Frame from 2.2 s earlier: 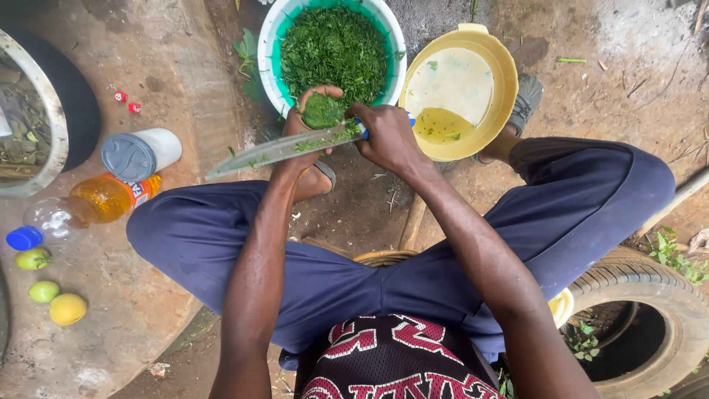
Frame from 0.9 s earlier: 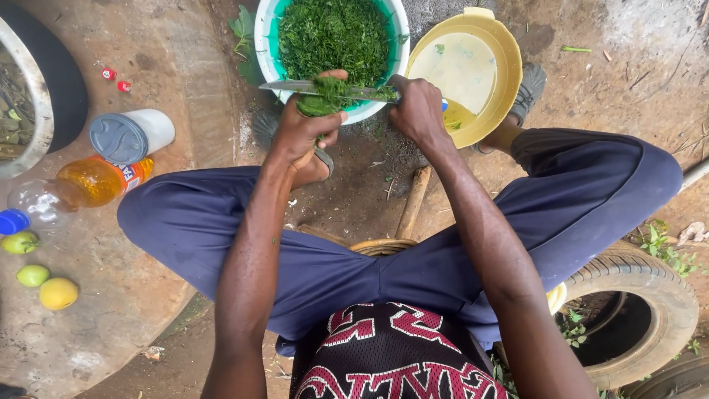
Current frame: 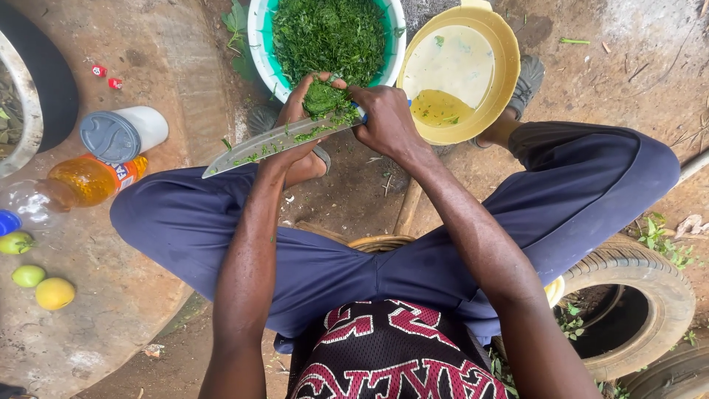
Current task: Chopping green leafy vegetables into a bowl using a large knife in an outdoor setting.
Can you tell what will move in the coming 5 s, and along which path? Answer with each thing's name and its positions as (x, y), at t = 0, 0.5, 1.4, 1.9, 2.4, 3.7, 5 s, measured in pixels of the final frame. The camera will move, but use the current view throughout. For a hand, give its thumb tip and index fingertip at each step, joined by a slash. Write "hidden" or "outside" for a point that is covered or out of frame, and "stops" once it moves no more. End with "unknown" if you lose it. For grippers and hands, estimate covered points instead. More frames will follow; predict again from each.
large knife with blue handle: (305, 135) (313, 130) (348, 87) (312, 128) (331, 112) (363, 46) (325, 82)
bunch of green leaves: (326, 100) (329, 99) (319, 92) (331, 101) (327, 102) (327, 80) (326, 77)
left hand: (340, 114)/(325, 72) (335, 123)/(317, 73) (339, 106)/(340, 83) (336, 116)/(331, 75) (345, 120)/(352, 90) (332, 82)/(323, 51) (328, 89)/(338, 62)
right hand: (370, 126)/(360, 109) (379, 112)/(355, 92) (406, 100)/(387, 86) (374, 122)/(373, 118) (389, 105)/(375, 95) (335, 84)/(339, 82) (394, 87)/(367, 64)

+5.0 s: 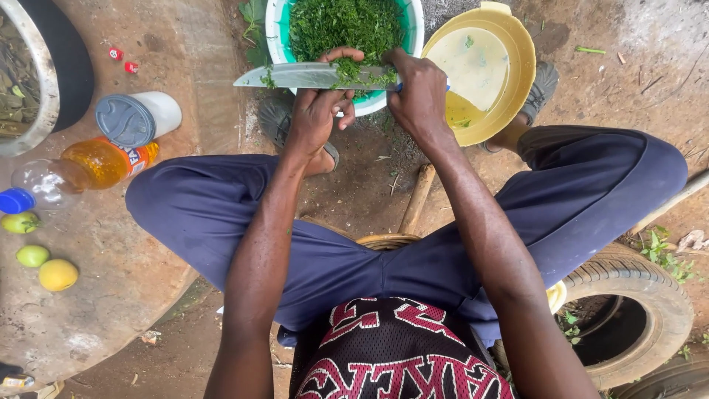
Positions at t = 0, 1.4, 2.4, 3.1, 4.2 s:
large knife with blue handle: (341, 76) (348, 69) (325, 92) (351, 76) (338, 78)
bunch of green leaves: (346, 71) (333, 66) (337, 77) (340, 70) (330, 72)
right hand: (410, 85)/(385, 61) (407, 88)/(392, 77) (392, 96)/(371, 84) (410, 93)/(391, 76) (393, 92)/(378, 81)

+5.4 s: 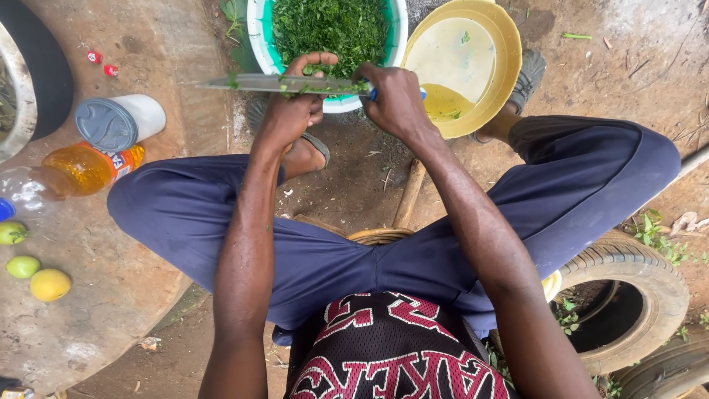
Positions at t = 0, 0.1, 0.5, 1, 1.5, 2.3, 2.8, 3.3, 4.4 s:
large knife with blue handle: (314, 86) (303, 87) (325, 93) (307, 62) (300, 89) (298, 86) (327, 73) (334, 42) (289, 75)
bunch of green leaves: (317, 75) (325, 75) (333, 87) (314, 79) (327, 80) (331, 80) (316, 64) (340, 75) (319, 71)
left hand: (325, 83)/(334, 64) (332, 85)/(342, 62) (341, 94)/(354, 85) (315, 82)/(325, 80) (335, 88)/(339, 99) (337, 86)/(350, 62) (319, 79)/(325, 46) (333, 97)/(339, 57) (327, 74)/(337, 49)
right hand: (373, 89)/(355, 79) (367, 92)/(349, 81) (387, 89)/(362, 78) (368, 84)/(357, 70) (368, 92)/(353, 79) (367, 97)/(354, 86) (378, 84)/(363, 71) (334, 87)/(344, 88) (356, 91)/(347, 72)

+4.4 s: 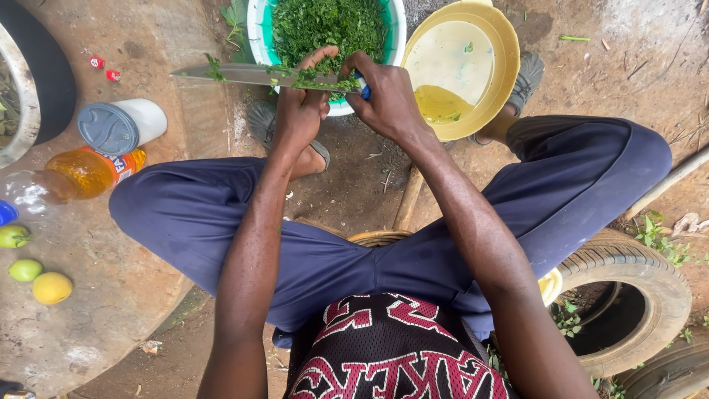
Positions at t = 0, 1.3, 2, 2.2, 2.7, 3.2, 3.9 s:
large knife with blue handle: (288, 78) (310, 74) (302, 61) (302, 62) (343, 90) (353, 68) (351, 41)
left hand: (326, 76)/(336, 52) (320, 75)/(330, 52) (325, 75)/(319, 50) (309, 59)/(315, 58) (273, 20)/(309, 18) (282, 28)/(321, 25) (269, 25)/(309, 42)
right hand: (354, 93)/(346, 74) (368, 84)/(356, 73) (364, 89)/(354, 71) (351, 119)/(347, 95) (381, 144)/(377, 135) (378, 112)/(378, 110) (363, 94)/(373, 60)

